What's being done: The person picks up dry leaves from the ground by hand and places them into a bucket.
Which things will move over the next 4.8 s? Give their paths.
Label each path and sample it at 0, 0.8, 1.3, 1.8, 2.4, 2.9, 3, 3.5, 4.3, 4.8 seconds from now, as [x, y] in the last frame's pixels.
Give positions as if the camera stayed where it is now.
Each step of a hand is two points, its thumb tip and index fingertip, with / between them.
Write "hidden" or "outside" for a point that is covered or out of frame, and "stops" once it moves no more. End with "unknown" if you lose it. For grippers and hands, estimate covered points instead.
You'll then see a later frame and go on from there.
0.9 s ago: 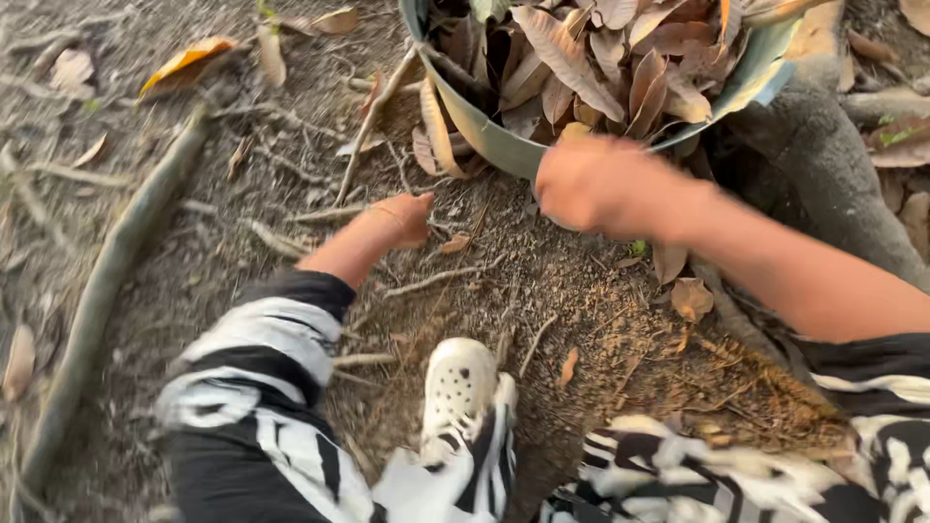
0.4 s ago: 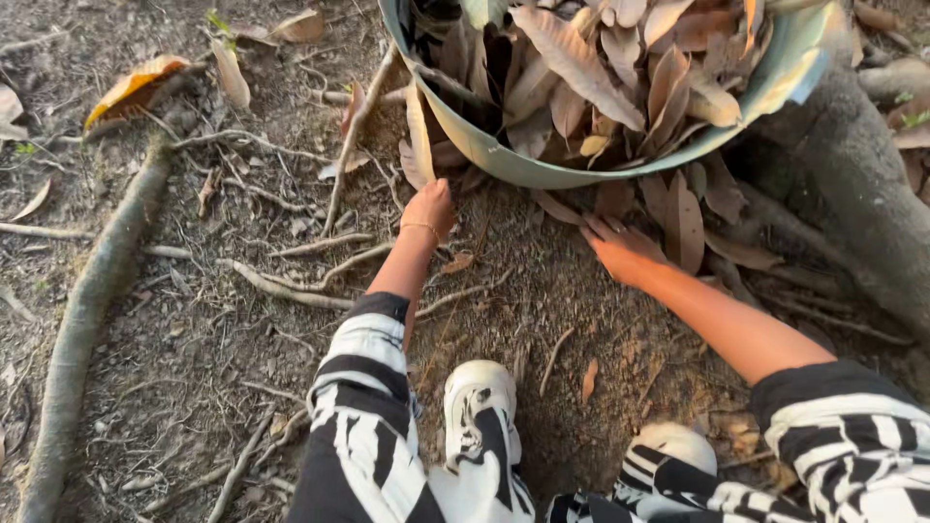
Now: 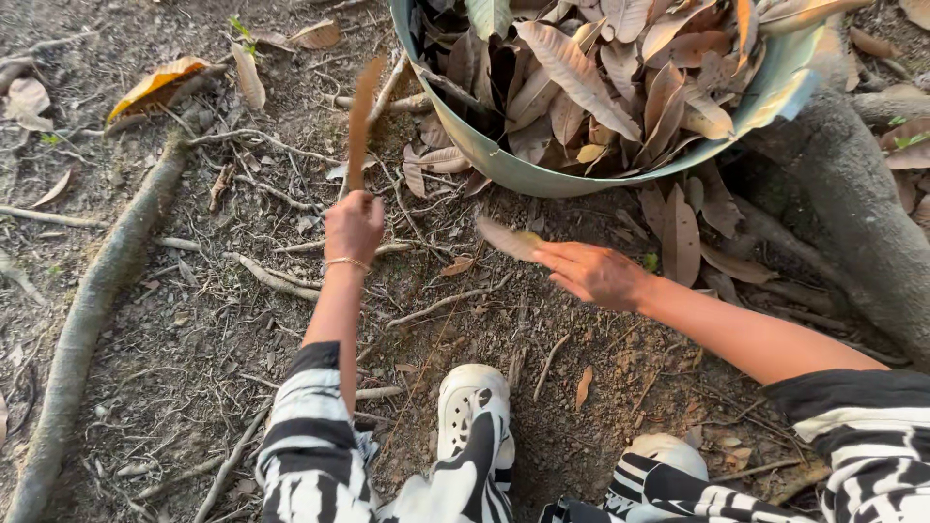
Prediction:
long pointed brown leaf: [680, 235] [680, 235] [683, 219] [644, 250] [621, 139] [596, 12] [596, 12] [596, 12] [596, 12] hidden
long curled brown leaf: [738, 266] [738, 266] [738, 266] [738, 266] [738, 266] [704, 254] [714, 253] [794, 279] [749, 162] [692, 12]
slender tan leaf: hidden hidden hidden hidden hidden hidden hidden [643, 232] [717, 205] hidden
broad tan leaf: hidden hidden hidden hidden hidden hidden hidden hidden [742, 250] [702, 247]
left hand: [375, 199]/[373, 203] [423, 69]/[414, 45] [496, 232]/[495, 233] [571, 260]/[575, 255] [571, 261]/[575, 255] [653, 248]/[660, 212] [656, 240]/[657, 209] [619, 264]/[631, 254] [646, 227]/[685, 197] [631, 136]/[650, 97]
right hand: [556, 278]/[538, 252] [650, 109]/[667, 45] [670, 287]/[680, 279] [673, 272]/[680, 269] [745, 162]/[725, 167] [712, 237]/[711, 212] [728, 237]/[721, 221] [896, 285]/[862, 293] [797, 192]/[776, 184] [698, 234]/[694, 225]

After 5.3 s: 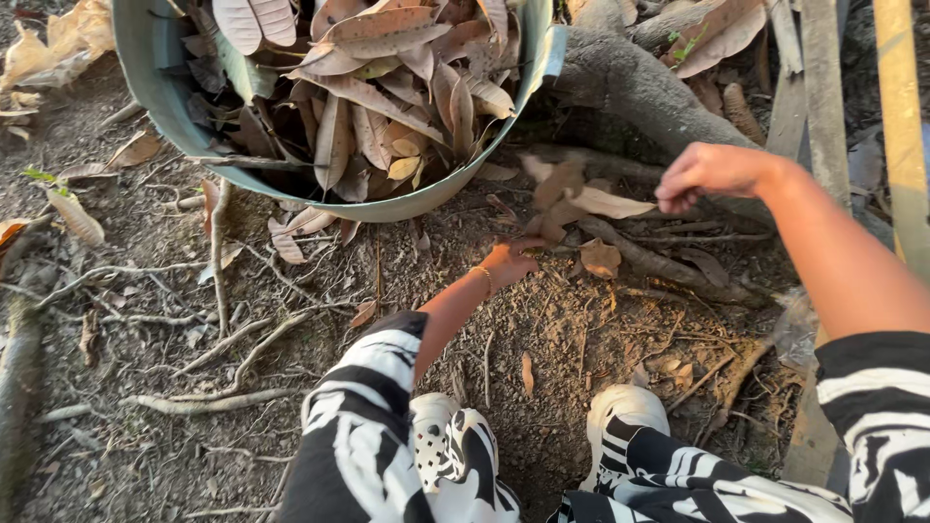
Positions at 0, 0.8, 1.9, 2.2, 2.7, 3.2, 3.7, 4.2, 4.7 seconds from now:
broad tan leaf: [607, 202] [481, 77] hidden hidden hidden hidden hidden hidden hidden
grey-brown dry leaf: [549, 222] hidden [356, 21] [336, 26] [333, 40] [333, 40] [333, 40] [333, 40] hidden
oval ribbed brown leaf: hidden [571, 208] [571, 208] [571, 208] [577, 202] [572, 122] hidden hidden hidden
narrow curved beige leaf: [494, 171] [494, 171] [494, 171] [494, 171] hidden hidden hidden [554, 168] hidden
small roundish orange-brown leaf: [600, 259] [600, 259] [600, 259] [600, 259] [600, 259] [600, 259] [600, 259] [615, 237] hidden
left hand: [535, 266]/[544, 244] [516, 249]/[524, 230] [389, 85]/[384, 54] [345, 76]/[305, 31] [537, 206]/[550, 192] [511, 208]/[504, 176] [502, 194]/[496, 176] [548, 220]/[558, 208] [357, 129]/[357, 101]
right hand: [663, 190]/[665, 205] outside/[518, 46] outside [471, 33]/outside [608, 188]/[599, 174] [630, 111]/[614, 112] [579, 217]/[569, 215] [605, 212]/[591, 216] unknown

